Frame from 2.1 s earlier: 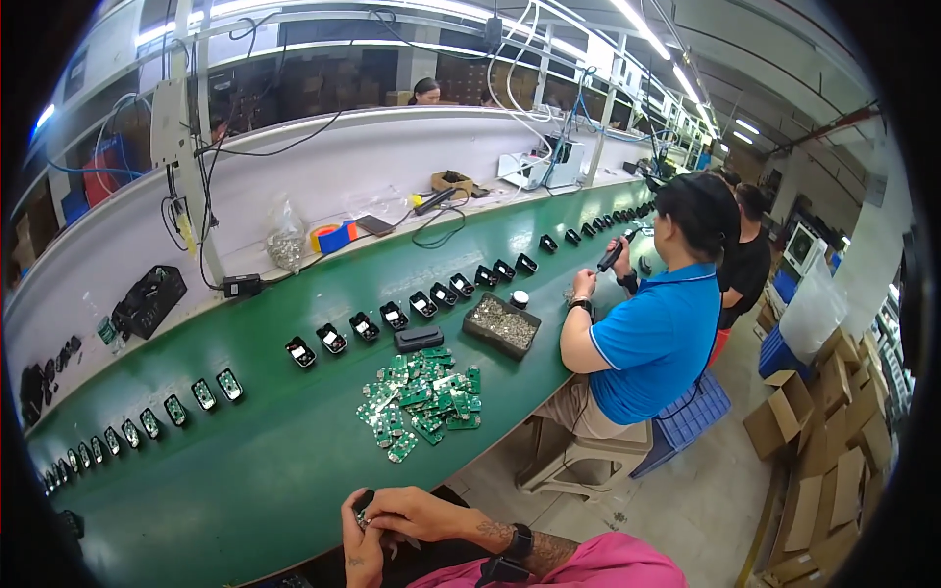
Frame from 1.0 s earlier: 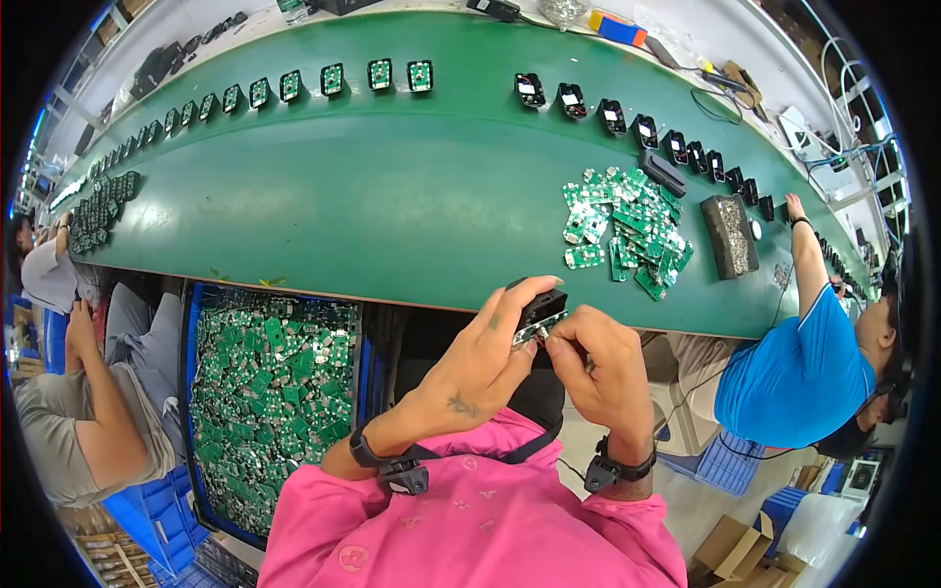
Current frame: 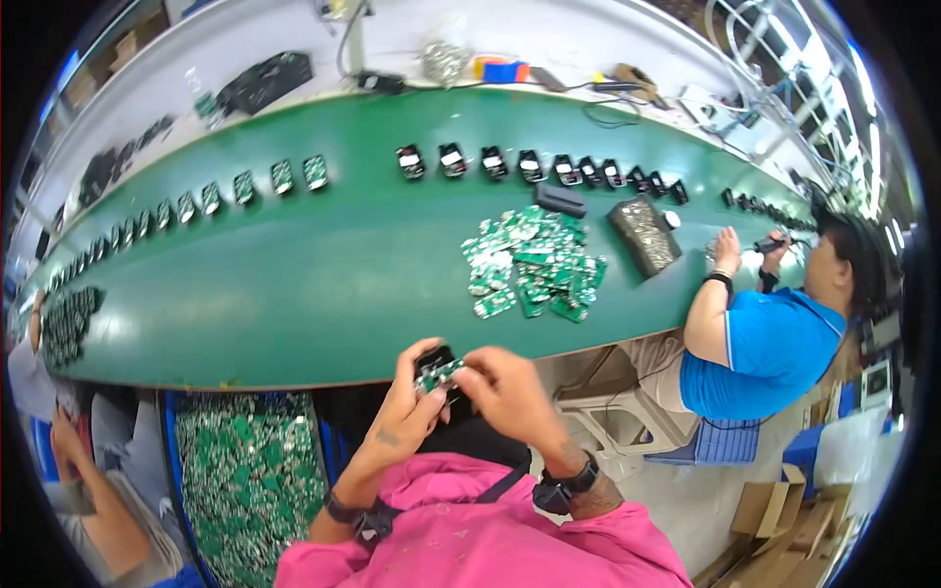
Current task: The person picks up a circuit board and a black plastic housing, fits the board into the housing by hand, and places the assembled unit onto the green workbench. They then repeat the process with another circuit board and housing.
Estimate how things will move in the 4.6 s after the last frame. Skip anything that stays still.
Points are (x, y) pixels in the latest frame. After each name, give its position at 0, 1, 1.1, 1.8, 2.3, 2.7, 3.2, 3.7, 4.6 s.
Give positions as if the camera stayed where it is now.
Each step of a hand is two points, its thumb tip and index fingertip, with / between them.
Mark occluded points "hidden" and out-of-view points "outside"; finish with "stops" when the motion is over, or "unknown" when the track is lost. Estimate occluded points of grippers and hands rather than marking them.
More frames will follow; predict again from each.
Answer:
black plastic housing: (434, 362) (444, 359) (445, 359) (448, 362) (451, 362) (436, 347) (348, 172) (321, 172) (321, 172)
green circuit board: (440, 376) (450, 376) (451, 375) (449, 369) (452, 366) (435, 349) (348, 170) (321, 171) (321, 171)
black plastic housing: (410, 162) (410, 162) (410, 162) (410, 162) (410, 162) (410, 162) (410, 162) (379, 163) (388, 300)
left hand: (443, 397)/(435, 345) (445, 372)/(434, 335) (442, 373)/(434, 335) (447, 379)/(444, 342) (441, 367)/(441, 342) (423, 353)/(421, 326) (340, 172)/(341, 163) (382, 192)/(367, 149) (395, 333)/(374, 281)
right hand: (457, 373)/(465, 369) (456, 372)/(454, 383) (454, 373)/(454, 385) (461, 371)/(472, 382) (462, 357)/(466, 348) (442, 343)/(438, 317) (403, 330)/(405, 317) (415, 320)/(418, 315) (470, 296)/(462, 292)

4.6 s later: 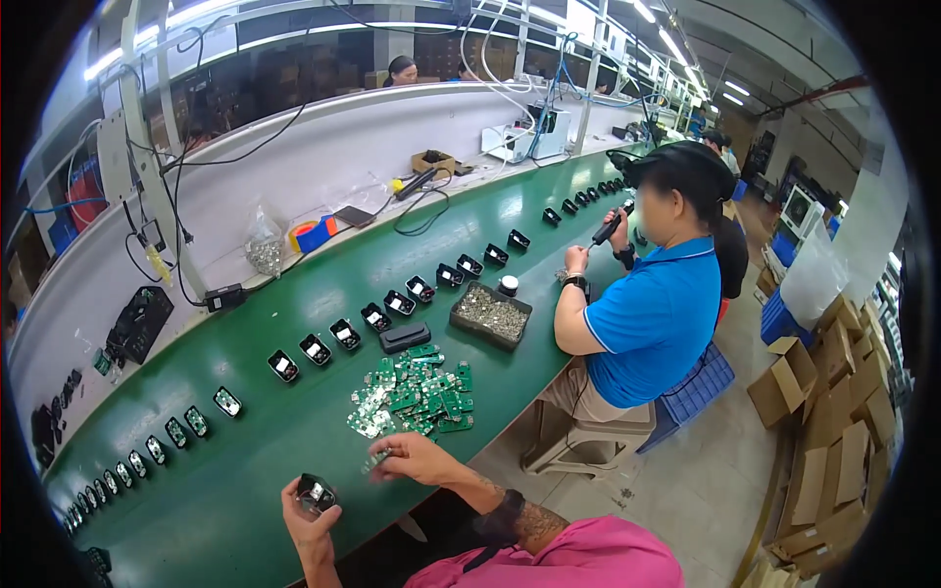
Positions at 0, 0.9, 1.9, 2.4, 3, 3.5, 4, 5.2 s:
black plastic housing: (315, 495) (352, 509) (357, 503) (352, 500) (350, 506) (346, 509) (337, 509) (333, 499)
green circuit board: (379, 460) (344, 498) (349, 493) (357, 502) (349, 522) (347, 519) (338, 525) (346, 508)
left hand: (341, 511)/(303, 479) (375, 524)/(339, 486) (378, 516)/(342, 481) (376, 518)/(339, 479) (371, 516)/(351, 490) (364, 521)/(348, 493) (361, 519)/(332, 496) (352, 521)/(307, 484)
right hand: (375, 458)/(369, 456) (358, 491)/(352, 494) (363, 491)/(349, 479) (372, 497)/(359, 481) (360, 511)/(348, 507) (364, 517)/(359, 509) (353, 519)/(352, 515) (361, 507)/(366, 505)

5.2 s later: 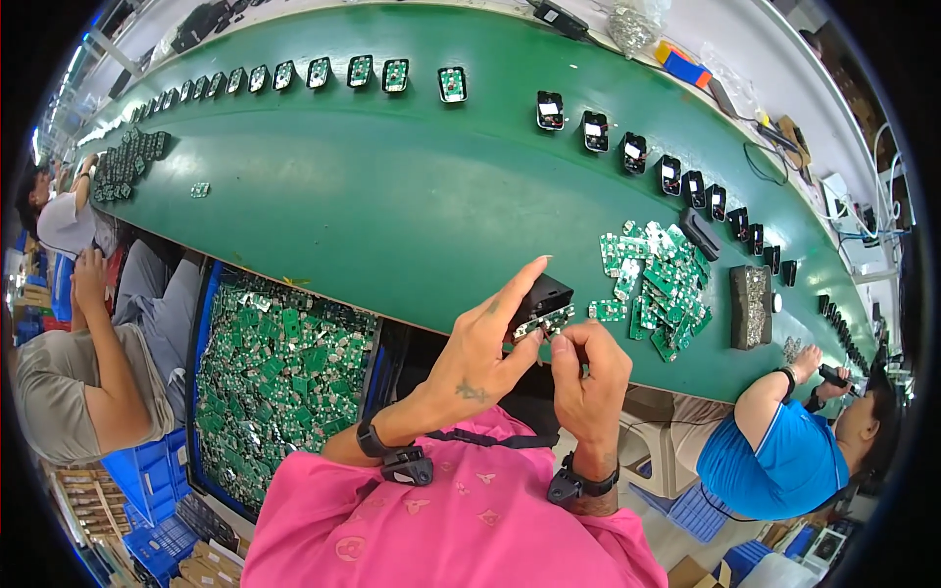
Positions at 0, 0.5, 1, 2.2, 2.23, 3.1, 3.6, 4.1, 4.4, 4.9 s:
black plastic housing: (541, 298) (553, 314) (556, 318) (547, 328) (549, 327) (544, 328) (527, 312) (469, 85) (461, 82) (461, 82)
green circuit board: (544, 322) (548, 336) (549, 349) (541, 350) (545, 348) (543, 340) (526, 313) (463, 93) (463, 90) (460, 82)
black plastic housing: (550, 110) (550, 110) (550, 110) (550, 110) (550, 110) (550, 110) (550, 110) (550, 110) (550, 110) (532, 154)
green circuit board: (607, 310) (607, 310) (607, 310) (607, 310) (607, 310) (607, 310) (607, 310) (607, 310) (604, 310) (589, 351)
left hand: (534, 338)/(537, 258) (536, 350)/(552, 264) (534, 351)/(557, 275) (532, 329)/(557, 278) (529, 328)/(555, 276) (528, 317)/(538, 288) (516, 296)/(522, 271) (454, 89)/(455, 81) (487, 98)/(484, 61) (524, 180)/(519, 133)
right hand: (560, 337)/(565, 340) (561, 351)/(567, 352) (556, 348)/(560, 352) (558, 328)/(558, 336) (562, 325)/(562, 333) (553, 318)/(562, 323) (536, 300)/(538, 271) (540, 309)/(546, 299) (592, 323)/(611, 305) (585, 349)/(609, 334)

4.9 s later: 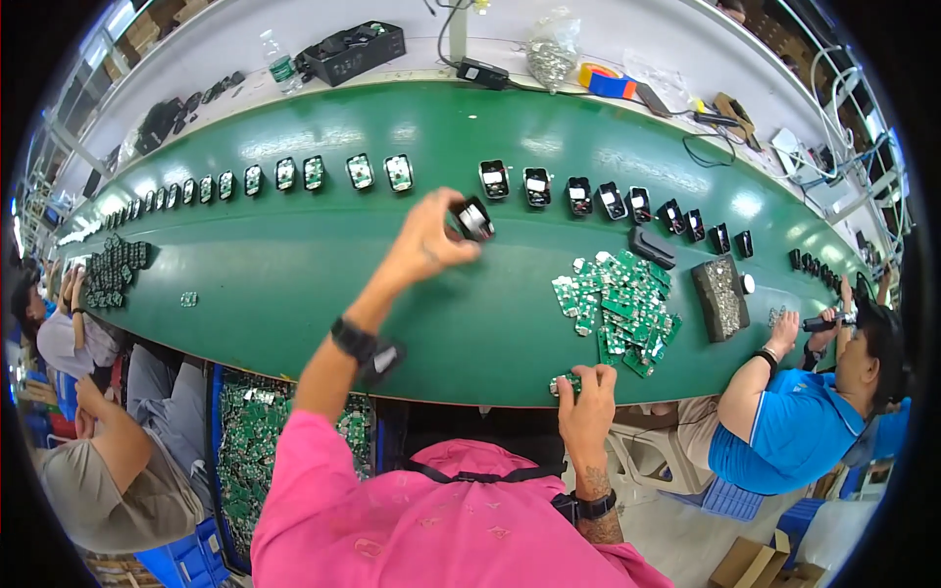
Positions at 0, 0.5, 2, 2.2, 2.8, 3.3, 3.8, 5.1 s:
black plastic housing: (472, 219) (531, 370) (563, 410) (554, 400) (538, 408) (539, 392) (538, 390) (539, 447)
green circuit board: (565, 385) (595, 390) (549, 406) (545, 397) (532, 408) (529, 398) (531, 392) (535, 435)
left hand: (469, 246)/(457, 201) (520, 401)/(518, 340) (544, 424)/(552, 361) (535, 404)/(541, 355) (539, 405)/(544, 353) (533, 400)/(536, 351) (531, 392)/(536, 342) (525, 421)/(534, 367)
right hand: (562, 383)/(581, 364) (588, 391)/(630, 388) (561, 393)/(574, 377) (557, 389)/(570, 373) (543, 396)/(546, 388) (542, 388)/(548, 387) (552, 391)/(550, 383) (544, 422)/(548, 424)

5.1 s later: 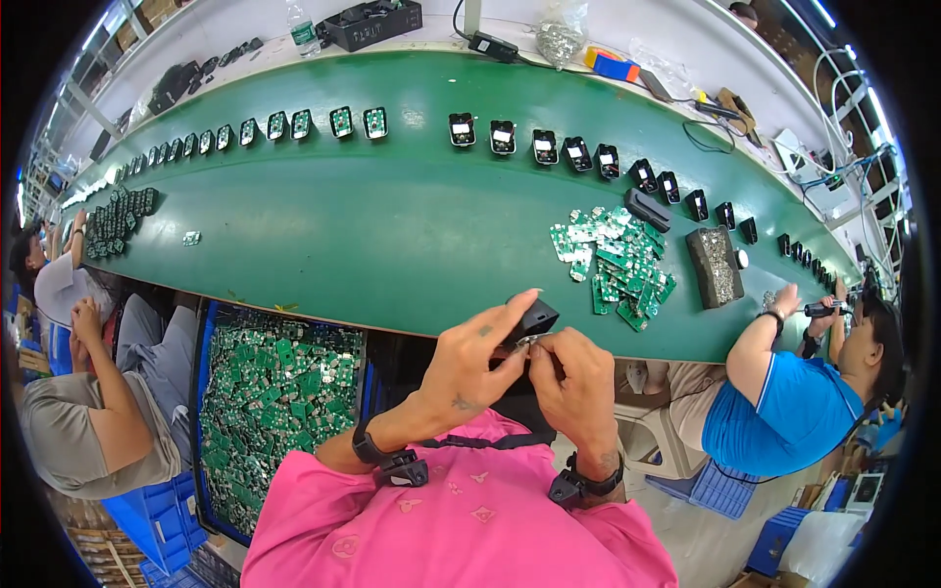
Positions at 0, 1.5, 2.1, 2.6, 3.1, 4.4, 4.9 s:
black plastic housing: (534, 316) (528, 282) (519, 246) (506, 230) (502, 240) (491, 236) (427, 182)
green circuit board: (529, 340) (539, 305) (513, 269) (509, 244) (503, 243) (490, 239) (427, 180)
left hand: (519, 348)/(530, 288) (531, 338)/(527, 279) (522, 300)/(533, 252) (504, 286)/(512, 245) (496, 273)/(498, 248) (485, 275)/(487, 247) (420, 194)/(423, 183)
right hand: (538, 350)/(543, 352) (554, 317)/(554, 328) (535, 292)/(541, 302) (526, 281)/(532, 293) (515, 274)/(520, 276) (504, 265)/(506, 245) (456, 218)/(462, 204)

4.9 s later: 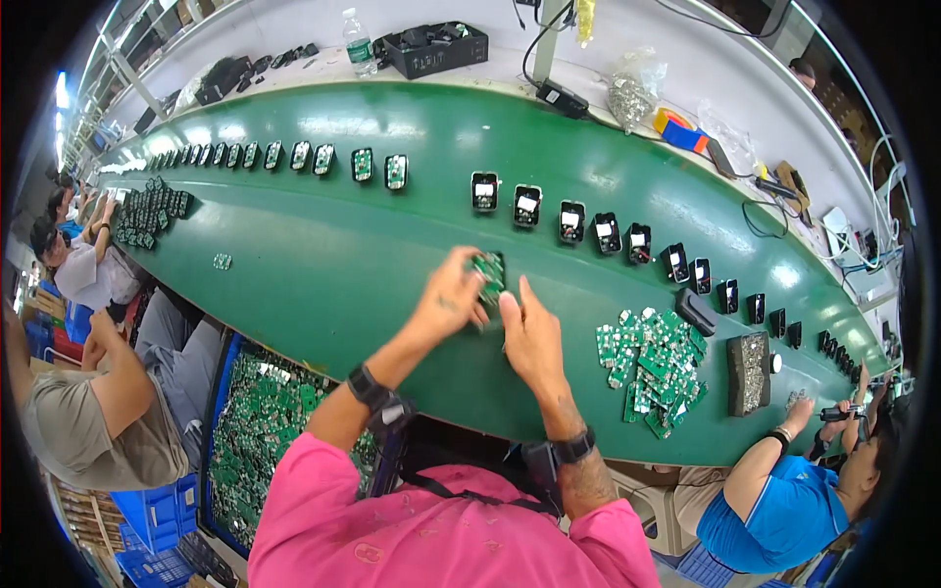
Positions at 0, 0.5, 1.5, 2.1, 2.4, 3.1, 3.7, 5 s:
black plastic housing: (487, 276) (470, 247) (429, 182) stops
green circuit board: (487, 275) (470, 246) (430, 180) stops
black plastic housing: (484, 191) (484, 191) (517, 348) (526, 387) (554, 399) (557, 400) (562, 403) (556, 395)
green circuit board: hidden hidden (576, 378) (587, 401) (581, 386) (538, 396) (532, 404) (543, 396)
left hand: (473, 269)/(477, 254) (443, 185)/(440, 145) (518, 377)/(506, 321) (527, 415)/(525, 349) (545, 428)/(547, 359) (544, 410)/(551, 365) (544, 410)/(554, 365) (536, 410)/(558, 360)
right hand: (509, 306)/(516, 287) (623, 368)/(631, 356) (572, 412)/(585, 401) (601, 393)/(608, 392) (601, 380)/(600, 387) (561, 406)/(567, 395) (553, 411)/(544, 403) (554, 410)/(557, 408)

